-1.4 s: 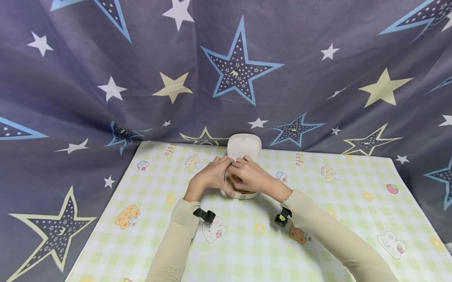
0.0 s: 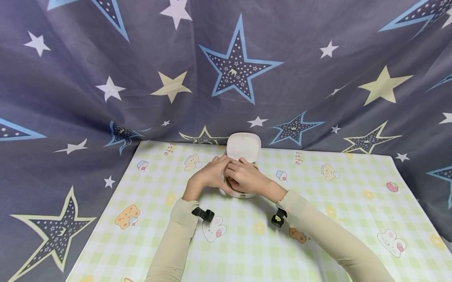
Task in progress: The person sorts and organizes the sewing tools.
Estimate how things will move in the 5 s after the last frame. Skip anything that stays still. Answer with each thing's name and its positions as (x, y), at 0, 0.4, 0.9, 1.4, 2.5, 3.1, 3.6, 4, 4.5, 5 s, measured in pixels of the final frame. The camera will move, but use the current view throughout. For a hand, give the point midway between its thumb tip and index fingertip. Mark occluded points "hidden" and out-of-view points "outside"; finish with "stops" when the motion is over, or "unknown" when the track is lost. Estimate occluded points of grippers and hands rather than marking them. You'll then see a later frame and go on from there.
right hand: (223, 178) (223, 178) (225, 176) (246, 171) (279, 201) (278, 202) (282, 199) stops

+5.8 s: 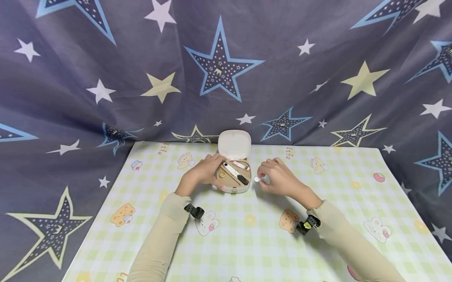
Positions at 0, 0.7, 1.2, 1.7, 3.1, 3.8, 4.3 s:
small white needle threader: (257, 179) (234, 175) (226, 180) stops
right hand: (255, 179) (232, 175) (224, 180) (223, 182) (223, 182) (221, 181) (224, 170)

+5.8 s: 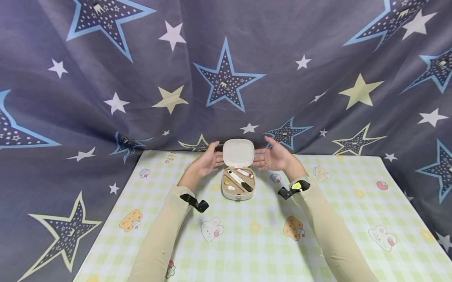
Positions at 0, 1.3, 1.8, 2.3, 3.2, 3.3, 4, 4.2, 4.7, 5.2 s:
left hand: (216, 148) (217, 150) (218, 152) (218, 153) (222, 152) (222, 153) (221, 156) (222, 156) (222, 158) (226, 159)
right hand: (254, 145) (251, 147) (250, 149) (250, 151) (246, 151) (245, 152) (246, 155) (246, 155) (247, 158) (242, 160)

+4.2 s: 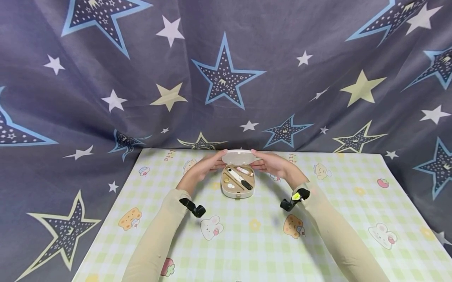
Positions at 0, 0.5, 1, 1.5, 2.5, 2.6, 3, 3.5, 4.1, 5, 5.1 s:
left hand: (221, 154) (222, 157) (225, 157) (223, 161) (224, 170) (224, 170) (226, 171) stops
right hand: (246, 153) (247, 156) (242, 158) (242, 162) (241, 171) (241, 172) stops

